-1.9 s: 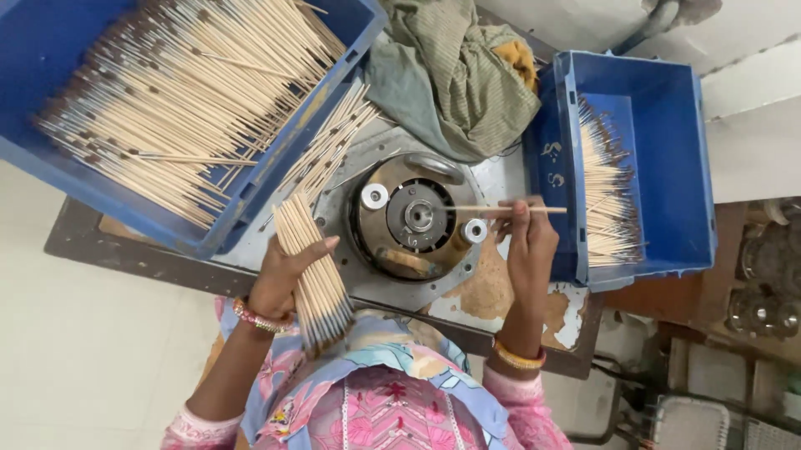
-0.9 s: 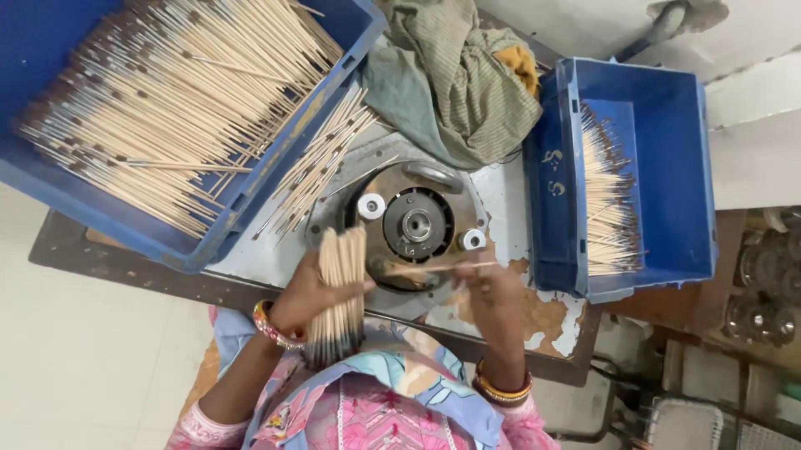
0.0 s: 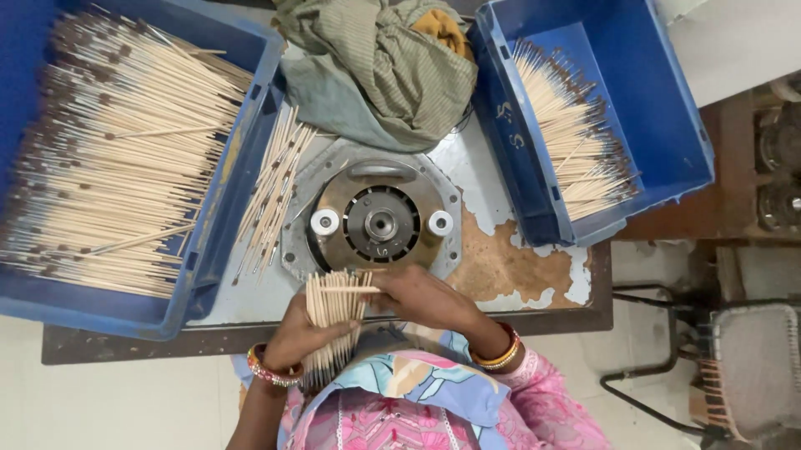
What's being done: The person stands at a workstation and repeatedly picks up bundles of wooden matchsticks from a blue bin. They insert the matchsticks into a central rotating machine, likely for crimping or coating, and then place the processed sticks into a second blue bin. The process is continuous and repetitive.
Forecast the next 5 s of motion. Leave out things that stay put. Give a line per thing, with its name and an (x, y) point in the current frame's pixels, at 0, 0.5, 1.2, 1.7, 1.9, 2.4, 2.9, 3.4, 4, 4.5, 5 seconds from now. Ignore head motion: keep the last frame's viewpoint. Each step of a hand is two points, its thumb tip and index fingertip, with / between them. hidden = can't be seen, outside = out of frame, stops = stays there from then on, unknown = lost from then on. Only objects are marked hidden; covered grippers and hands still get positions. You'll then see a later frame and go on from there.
large bundle of wooden sticks: (333, 325) (303, 314) (312, 318) (313, 315) (316, 319) (305, 312) (322, 311) (317, 301) (311, 316) (320, 308) (316, 311)
small bunch of wooden sticks: (363, 290) (394, 214) (394, 225) (381, 237) (380, 267) (385, 215) (389, 212) (371, 247) (387, 220) (394, 258) (390, 218)
left hand: (357, 329)/(354, 294) (323, 305)/(316, 290) (330, 300)/(324, 292) (330, 303)/(324, 285) (349, 312)/(346, 280) (316, 295)/(310, 282) (337, 287)/(329, 277) (340, 295)/(334, 278) (322, 300)/(322, 289) (350, 309)/(345, 269) (326, 299)/(322, 281)
right hand: (370, 306)/(363, 285) (405, 226)/(403, 212) (422, 238)/(413, 224) (383, 245)/(375, 243) (376, 291)/(377, 281) (397, 230)/(390, 218) (424, 226)/(412, 209) (381, 259)/(371, 236) (402, 231)/(398, 214) (389, 283)/(388, 266) (405, 233)/(400, 210)

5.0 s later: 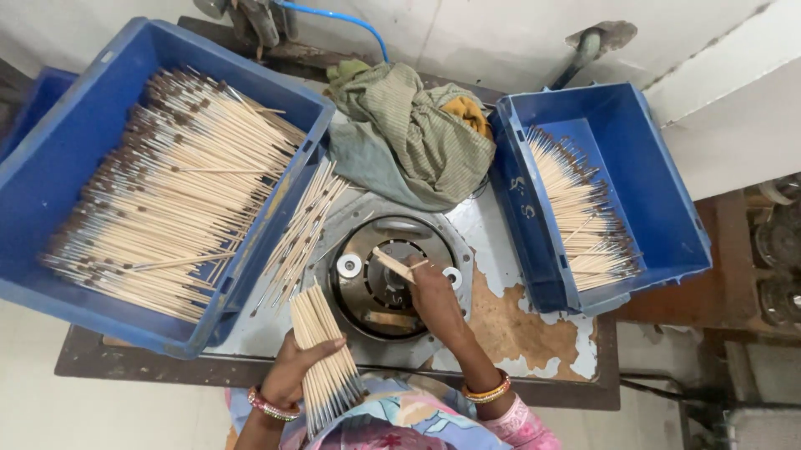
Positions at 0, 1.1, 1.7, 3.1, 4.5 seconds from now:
large bundle of wooden sticks: (325, 356) (332, 346) (319, 360) (324, 334) (326, 337)
small bunch of wooden sticks: (400, 269) (369, 314) (394, 276) (459, 262) (411, 252)
left hand: (336, 344)/(333, 327) (354, 342)/(344, 316) (330, 343)/(328, 331) (352, 327)/(345, 315) (349, 326)/(338, 295)
right hand: (414, 283)/(410, 262) (388, 320)/(379, 307) (412, 283)/(406, 270) (432, 278)/(427, 274) (393, 272)/(394, 267)

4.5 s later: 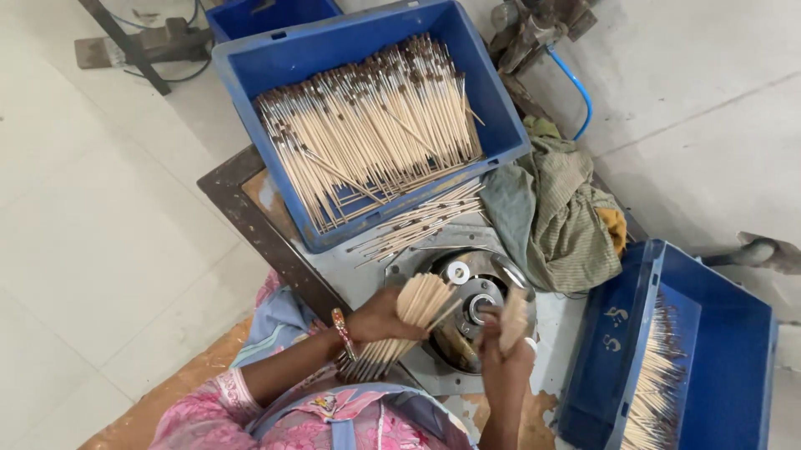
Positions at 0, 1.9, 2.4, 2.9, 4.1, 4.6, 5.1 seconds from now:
large bundle of wooden sticks: (398, 328) hidden (381, 345) (380, 336) (369, 342) (388, 333) (386, 343)
small bunch of wooden sticks: (513, 320) (449, 317) (490, 329) (498, 335) (483, 322) (515, 339) (496, 346)
left hand: (424, 335)/(429, 305) (377, 317)/(375, 312) (402, 342)/(401, 329) (405, 337)/(404, 327) (390, 334)/(391, 320) (414, 339)/(410, 325) (410, 349)/(411, 334)
right hand: (487, 323)/(486, 320) (442, 355)/(462, 338) (493, 346)/(494, 328) (504, 351)/(507, 337) (492, 338)/(494, 316) (505, 358)/(513, 341) (473, 340)/(479, 325)

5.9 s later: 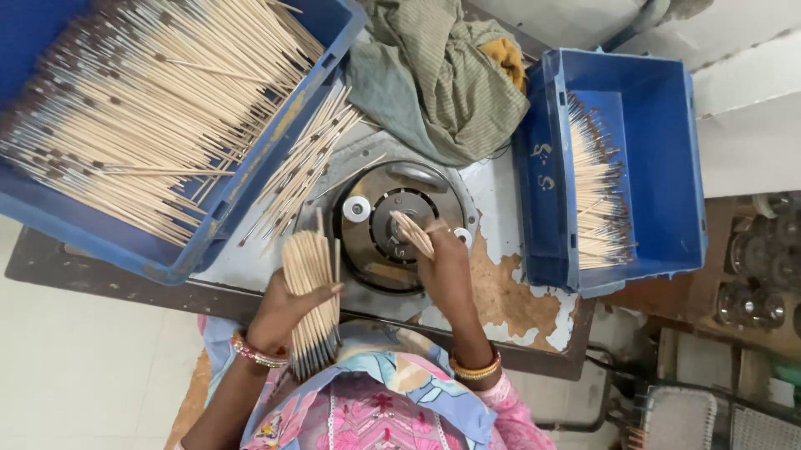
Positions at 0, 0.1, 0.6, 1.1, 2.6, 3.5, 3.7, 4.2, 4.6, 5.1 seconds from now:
large bundle of wooden sticks: (312, 304) (326, 300) (312, 307) (334, 300) (324, 302) (332, 299) (346, 300) (353, 305) (360, 314) (355, 316)
small bunch of wooden sticks: (417, 238) (391, 257) (414, 226) (388, 284) (416, 242) (441, 255) (430, 260) (429, 261) (431, 270) (431, 270)
left hand: (336, 289)/(332, 275) (351, 295)/(350, 276) (324, 285)/(326, 276) (359, 302)/(357, 279) (349, 296)/(347, 280) (357, 297)/(353, 281) (370, 299)/(369, 281) (379, 306)/(372, 277) (387, 314)/(382, 283) (381, 314)/(373, 288)
right hand: (412, 243)/(411, 231) (385, 275)/(388, 260) (431, 244)/(425, 223) (399, 294)/(393, 273) (402, 256)/(408, 235) (416, 253)/(423, 260) (404, 263)/(407, 278) (417, 256)/(407, 246) (419, 265)/(410, 251) (422, 263)/(415, 255)

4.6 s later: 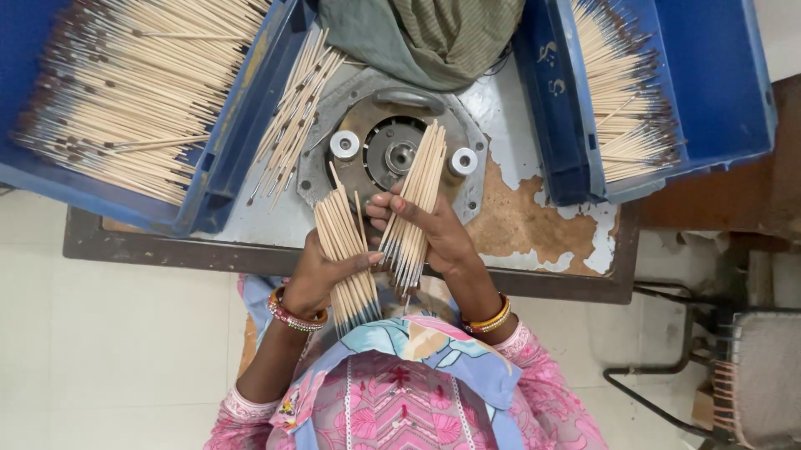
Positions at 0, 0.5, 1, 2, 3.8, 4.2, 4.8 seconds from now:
large bundle of wooden sticks: (347, 261) (344, 264) (276, 254) outside hidden hidden outside
small bunch of wooden sticks: (416, 206) (415, 205) (538, 176) (644, 93) (573, 104) (596, 100) (612, 81)
left hand: (374, 258)/(368, 227) (370, 259)/(361, 234) (288, 251)/(286, 229) (147, 16)/outside unknown
right hand: (399, 201)/(392, 189) (402, 198)/(397, 192) (511, 194)/(512, 173) (632, 86)/(646, 66) (559, 83)/(563, 83) (602, 81)/(610, 82) (621, 79)/(630, 81)

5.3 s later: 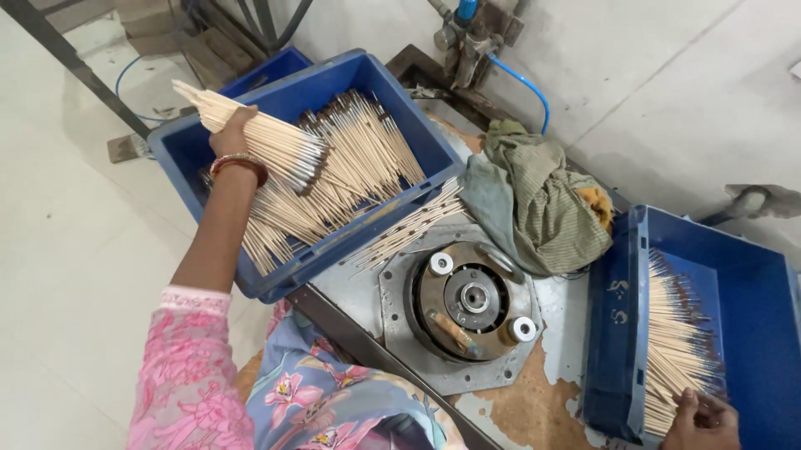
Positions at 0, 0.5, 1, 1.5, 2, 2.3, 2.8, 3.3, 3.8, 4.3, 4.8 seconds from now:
large bundle of wooden sticks: (257, 135) (406, 360) (400, 361) (383, 355) (388, 352) (403, 369) (405, 358) (384, 360) (400, 354) (388, 358) (409, 349)
small bunch of wooden sticks: hidden hidden hidden (570, 355) (513, 315) (443, 341) (454, 337) (501, 310) (451, 331) (494, 311) (439, 350)
left hand: (258, 107)/(249, 110) (430, 354)/(440, 324) (421, 359)/(431, 331) (406, 316)/(407, 312) (412, 341)/(415, 316) (433, 365)/(441, 330) (430, 351)/(433, 316) (405, 332)/(403, 324) (423, 357)/(438, 322) (412, 327)/(412, 320) (426, 358)/(435, 327)
right hand: (691, 394)/(696, 401) (463, 287)/(465, 268) (433, 327)/(441, 304) (582, 347)/(565, 345) (502, 314)/(493, 314) (447, 351)/(456, 342) (463, 350)/(468, 338) (501, 323)/(504, 323) (465, 333)/(465, 332) (499, 324)/(502, 324) (467, 356)/(466, 346)

